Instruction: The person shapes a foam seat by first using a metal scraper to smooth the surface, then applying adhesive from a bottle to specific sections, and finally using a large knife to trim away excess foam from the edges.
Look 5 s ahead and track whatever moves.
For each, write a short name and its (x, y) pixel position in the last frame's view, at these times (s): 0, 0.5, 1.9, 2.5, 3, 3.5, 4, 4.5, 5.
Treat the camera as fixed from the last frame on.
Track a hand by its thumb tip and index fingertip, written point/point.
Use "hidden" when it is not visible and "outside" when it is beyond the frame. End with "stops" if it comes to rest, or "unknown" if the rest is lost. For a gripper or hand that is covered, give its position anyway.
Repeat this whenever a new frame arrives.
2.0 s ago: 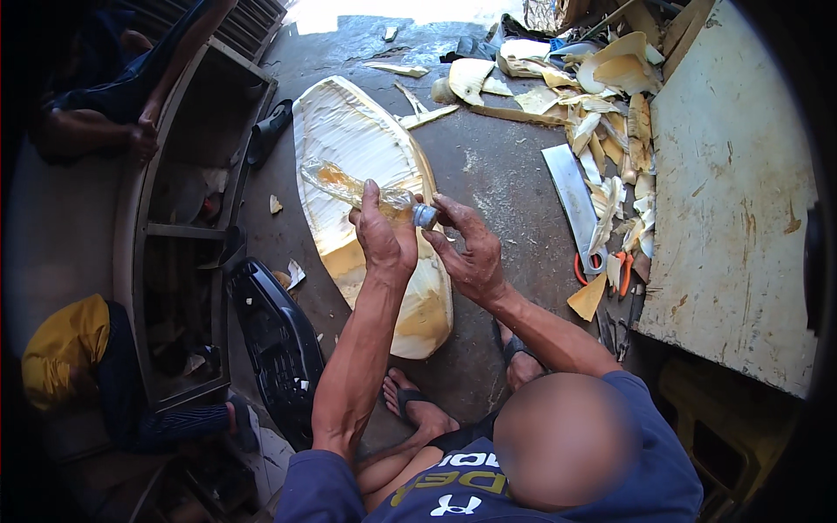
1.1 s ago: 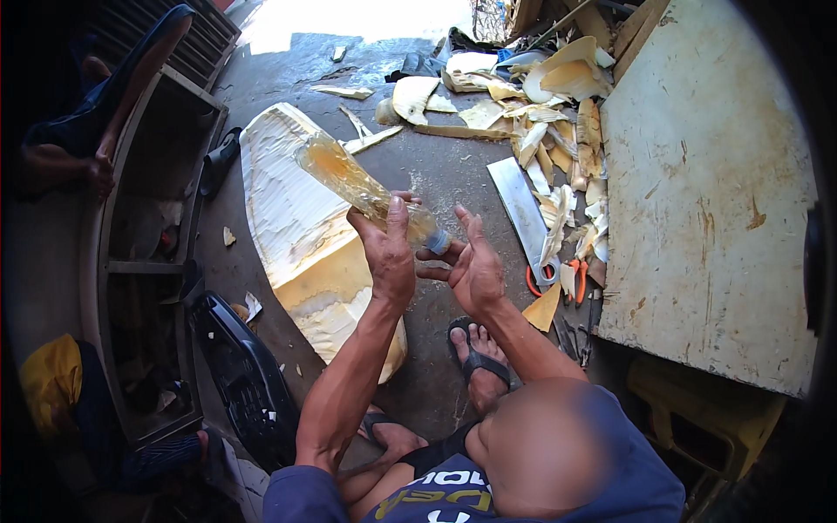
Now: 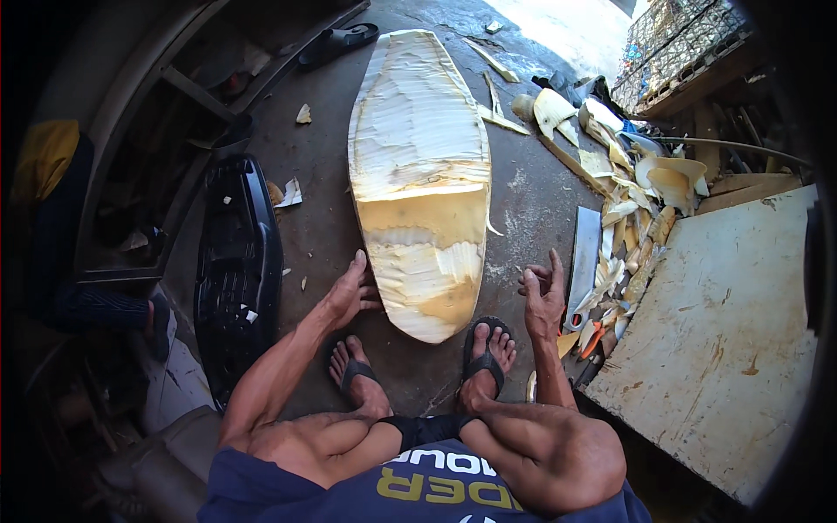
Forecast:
carved foam motorcycle seat: (420, 183) (420, 183) (425, 181) (466, 197) (465, 182) (434, 167) stops
long knife with wooden handle: (561, 374) (561, 374) (561, 374) (561, 374) (561, 374) (638, 261) (430, 161) (420, 171) (419, 181)
left hand: (365, 252)/(383, 258) (338, 239)/(335, 236) (388, 249)/(372, 223) (381, 223)/(382, 186) (359, 217)/(352, 186) (348, 158)/(337, 136) (360, 170)/(352, 142) unknown
right hand: (528, 274)/(551, 251) (487, 287)/(508, 254) (530, 316)/(560, 295) (513, 453)/(520, 411) (524, 427)/(528, 377) (537, 367)/(552, 320) (446, 194)/(446, 177) (439, 193)/(435, 180) (436, 198)/(433, 186)

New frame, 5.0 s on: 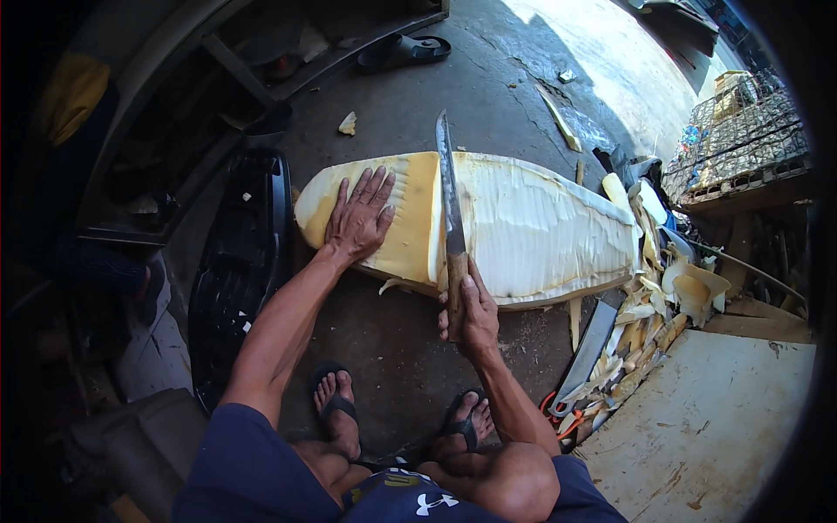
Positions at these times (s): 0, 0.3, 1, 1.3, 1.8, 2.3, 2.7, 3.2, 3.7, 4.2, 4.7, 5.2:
long knife with wooden handle: (452, 225) (447, 220) (450, 224) (448, 228) (442, 246) (439, 236) (440, 271) (421, 250) (423, 260) (423, 273) (414, 261) (392, 228)
thin yellow foam slice: hidden hidden hidden hidden (422, 213) (422, 213) (422, 213) (422, 213) (422, 213) (422, 213) (422, 213) (409, 194)
left hand: (391, 208)/(391, 174) (390, 210)/(391, 175) (391, 209)/(392, 175) (390, 206)/(389, 172) (392, 205)/(392, 171) (387, 195)/(373, 159) (377, 191)/(362, 159) (373, 185)/(360, 155) (369, 179)/(356, 150) (360, 178)/(353, 153) (351, 177)/(351, 156) (337, 177)/(344, 159)
right hand: (467, 268)/(468, 247) (464, 263)/(464, 243) (467, 262)/(462, 243) (467, 271)/(462, 250) (472, 291)/(466, 268) (464, 294)/(461, 271) (464, 326)/(462, 301) (452, 316)/(452, 292) (440, 322)/(444, 296) (429, 329)/(438, 304) (418, 320)/(429, 296) (408, 283)/(419, 258)

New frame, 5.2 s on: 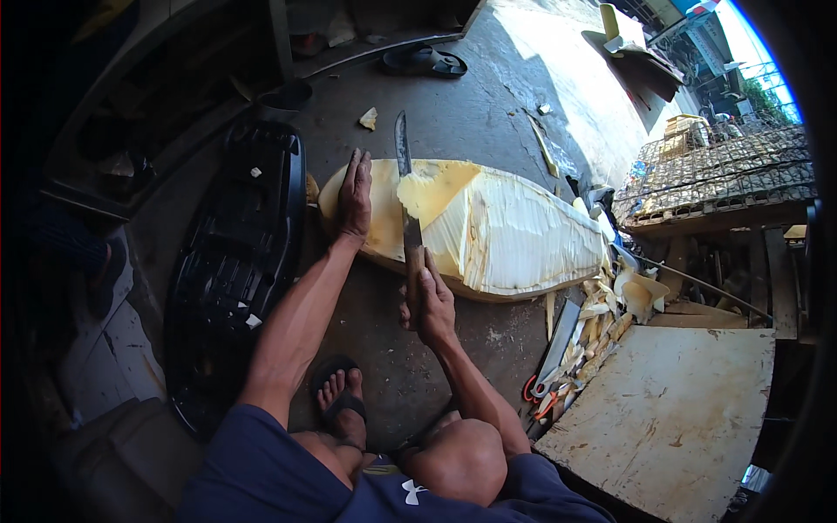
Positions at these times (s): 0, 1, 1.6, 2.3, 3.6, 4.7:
carved foam motorcycle seat: (468, 226) (472, 222) (478, 218) (488, 179) (502, 190) (473, 263)
long knife with wooden handle: (411, 222) (568, 375) (570, 395) stops
thin yellow foam slice: (432, 194) (486, 217) (510, 404) (510, 404) (510, 404) hidden
left hand: (363, 167)/(364, 150) (485, 251)/(487, 220) (381, 270)/(384, 283) (402, 75)/(384, 78) (364, 87)/(380, 106) (336, 293)/(347, 294)
right hand: (432, 273)/(433, 252) (515, 430)/(528, 425) (511, 430)/(542, 430) (456, 382)/(465, 365) (488, 458)/(496, 443) (524, 337)/(536, 330)

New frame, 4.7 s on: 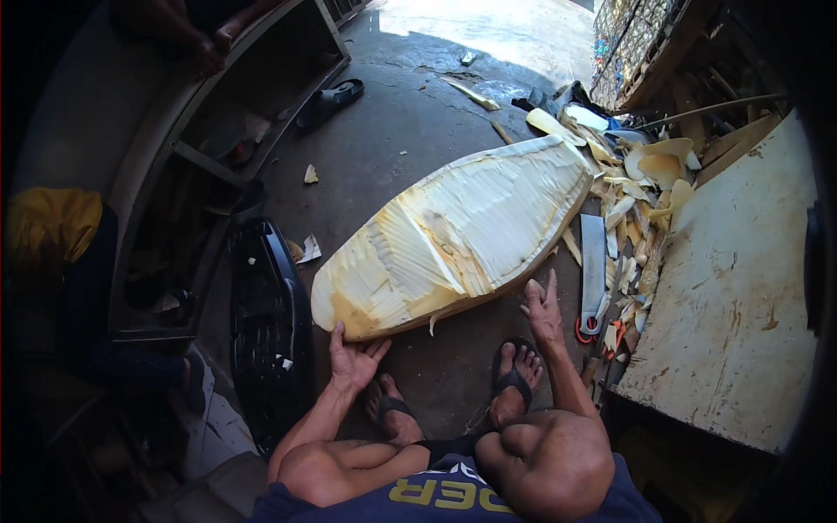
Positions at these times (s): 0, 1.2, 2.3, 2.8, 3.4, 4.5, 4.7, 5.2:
carved foam motorcycle seat: (451, 238) (435, 252) (445, 246) stops
left hand: (340, 321)/(365, 318) (436, 368)/(424, 374) (473, 337)/(500, 319) (476, 334)/(502, 317) stops
right hand: (539, 281)/(559, 267) (546, 230)/(541, 220) (525, 336)/(513, 341) (524, 334)/(513, 341) (527, 327)/(516, 334) (526, 331)/(514, 338) (526, 331)/(515, 337) (517, 336)/(523, 331)

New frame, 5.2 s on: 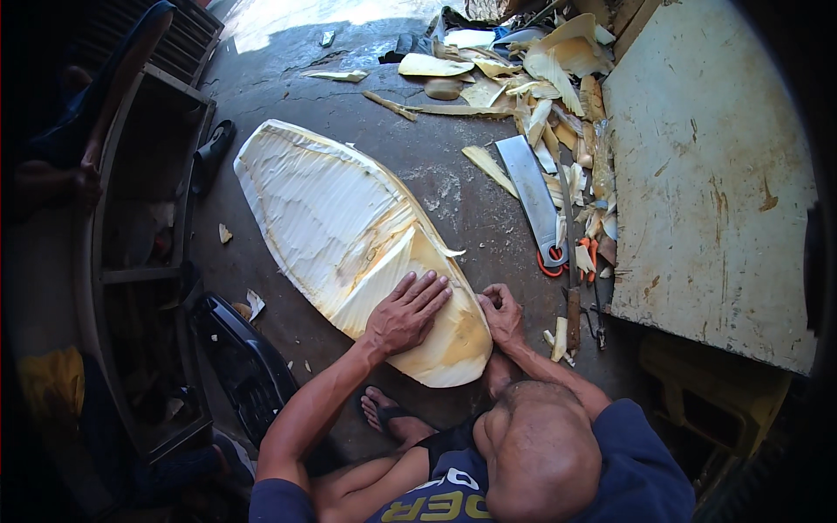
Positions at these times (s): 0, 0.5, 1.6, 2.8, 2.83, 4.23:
right hand: (479, 297)/(486, 288) (478, 297)/(492, 277) (488, 289)/(491, 279) (551, 358)/(549, 342) (549, 358)/(547, 341) (583, 330)/(584, 314)

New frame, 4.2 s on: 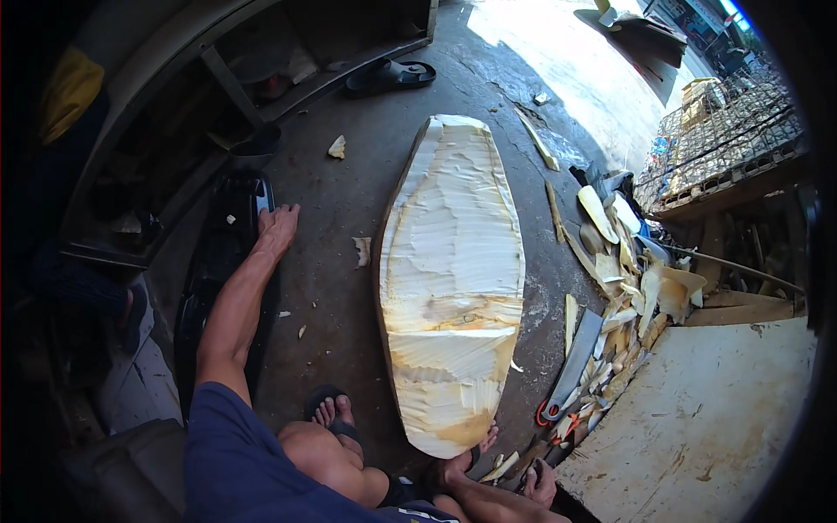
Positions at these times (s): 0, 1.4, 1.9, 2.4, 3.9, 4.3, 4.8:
black plastic seat base: (225, 281) (197, 289) stops
bunch of brown and white scraps: hidden (317, 168) (347, 238) (452, 341) hidden hidden hidden
left hand: (287, 222)/(291, 211) (324, 165)/(328, 143) (363, 246)/(362, 224) (465, 353)/(464, 321) (480, 357)/(506, 340) (482, 361)/(500, 346) (483, 360)/(500, 345)
right hand: (526, 471)/(532, 461) (501, 468)/(508, 457) (492, 488)/(499, 479) (543, 401)/(523, 367) (498, 368)/(539, 350) (494, 368)/(532, 352) (497, 367)/(531, 351)

